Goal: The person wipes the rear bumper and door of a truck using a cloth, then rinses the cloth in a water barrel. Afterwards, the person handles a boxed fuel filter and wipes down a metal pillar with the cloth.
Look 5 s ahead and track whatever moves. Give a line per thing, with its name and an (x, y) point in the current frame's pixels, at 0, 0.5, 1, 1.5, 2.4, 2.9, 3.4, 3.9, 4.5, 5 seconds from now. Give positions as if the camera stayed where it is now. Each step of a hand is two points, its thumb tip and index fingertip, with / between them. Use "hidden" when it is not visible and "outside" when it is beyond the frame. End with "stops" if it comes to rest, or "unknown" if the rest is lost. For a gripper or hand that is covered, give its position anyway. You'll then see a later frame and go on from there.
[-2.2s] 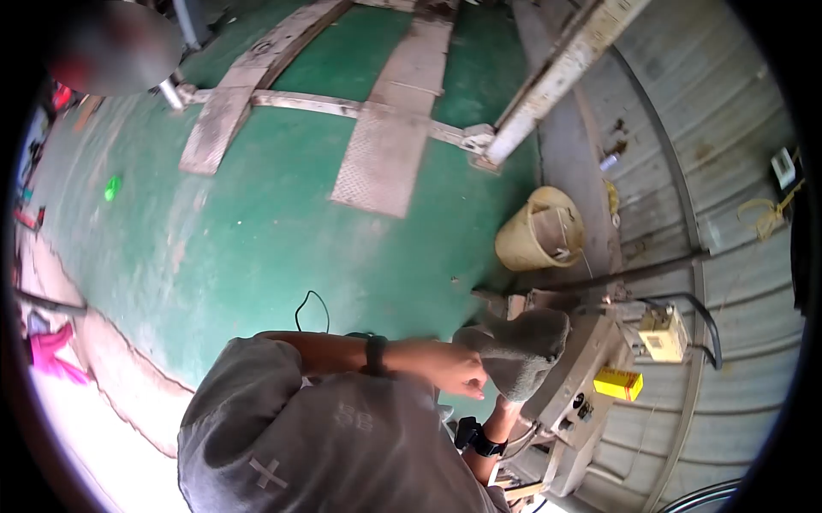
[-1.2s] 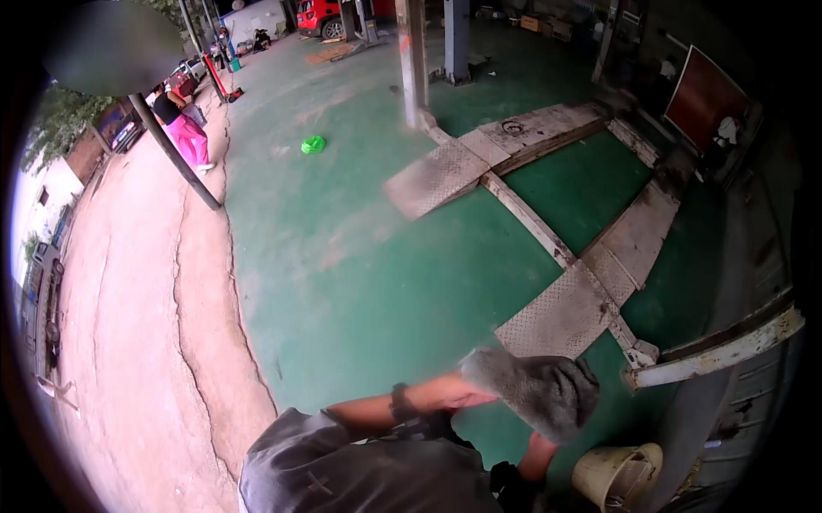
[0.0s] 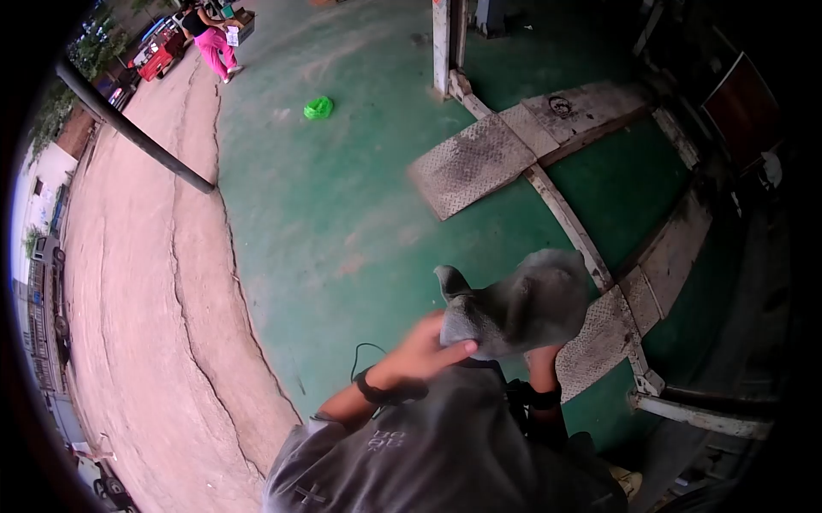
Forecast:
blue-gray cleaning cloth: (516, 308) (516, 178) (551, 117) (512, 58) (455, 2) outside outside outside outside outside
left hand: (471, 344)/(482, 331) (466, 176)/(472, 178) (537, 92)/(538, 97) (484, 36)/(486, 41) outside outside outside outside outside outside
right hand: (542, 313)/(552, 295) (535, 180)/(546, 169) (578, 151)/(581, 148) (535, 74)/(540, 71) (485, 12)/(490, 15) outside/(475, 3) outside outside outside outside

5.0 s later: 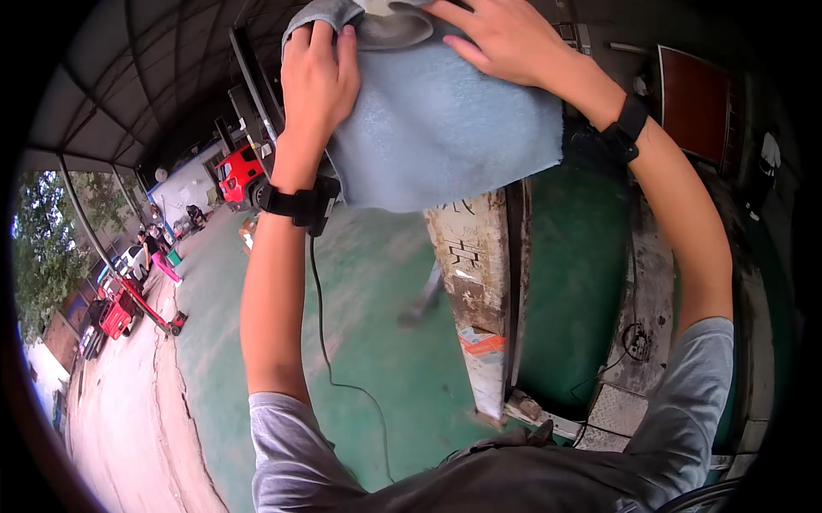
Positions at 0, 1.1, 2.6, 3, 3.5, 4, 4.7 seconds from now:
blue-gray cleaning cloth: (430, 109) (459, 146) (459, 182) (454, 154) (450, 177) (475, 222) (481, 227)
left hand: (348, 34)/(334, 12) (422, 99)/(407, 67) (457, 180)/(425, 141) (444, 148)/(424, 108) (458, 192)/(446, 165) (481, 241)/(472, 234) (471, 243)/(468, 240)
right hand: (460, 32)/(442, 1) (456, 78)/(443, 70) (455, 139)/(458, 117) (451, 129)/(462, 105) (466, 164)/(475, 144) (500, 218)/(513, 204) (504, 223)/(505, 203)

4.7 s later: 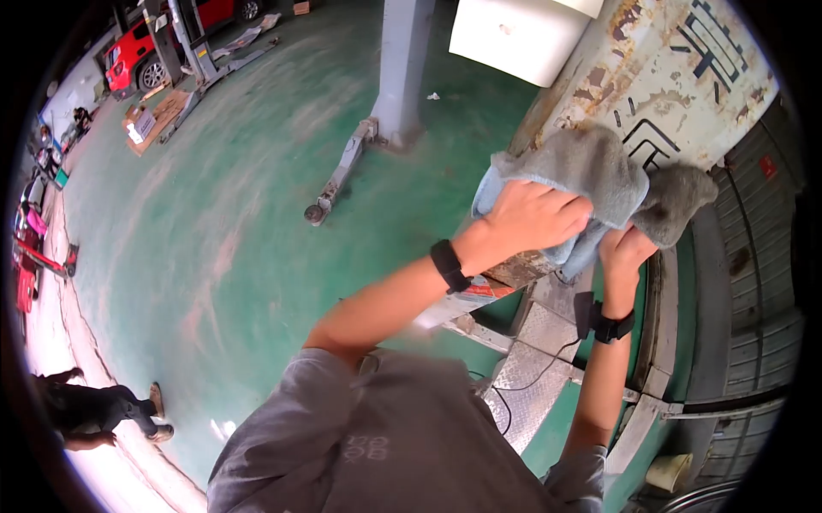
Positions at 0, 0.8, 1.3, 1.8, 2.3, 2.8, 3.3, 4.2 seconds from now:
blue-gray cleaning cloth: (597, 192) (600, 189) (567, 197) (604, 139) (598, 151) (615, 163) (612, 167) (611, 144)
left hand: (579, 213)/(578, 207) (565, 175)/(593, 150) (529, 210)/(542, 201) (634, 104)/(673, 72) (635, 106)/(671, 82) (602, 141)/(625, 116) (592, 157)/(612, 141) (588, 145)/(621, 126)
right hand: (629, 201)/(646, 180) (638, 165)/(660, 134) (592, 208)/(600, 169) (716, 95)/(741, 58) (703, 103)/(718, 104) (682, 131)/(695, 119) (661, 154)/(677, 135) (661, 128)/(678, 89)

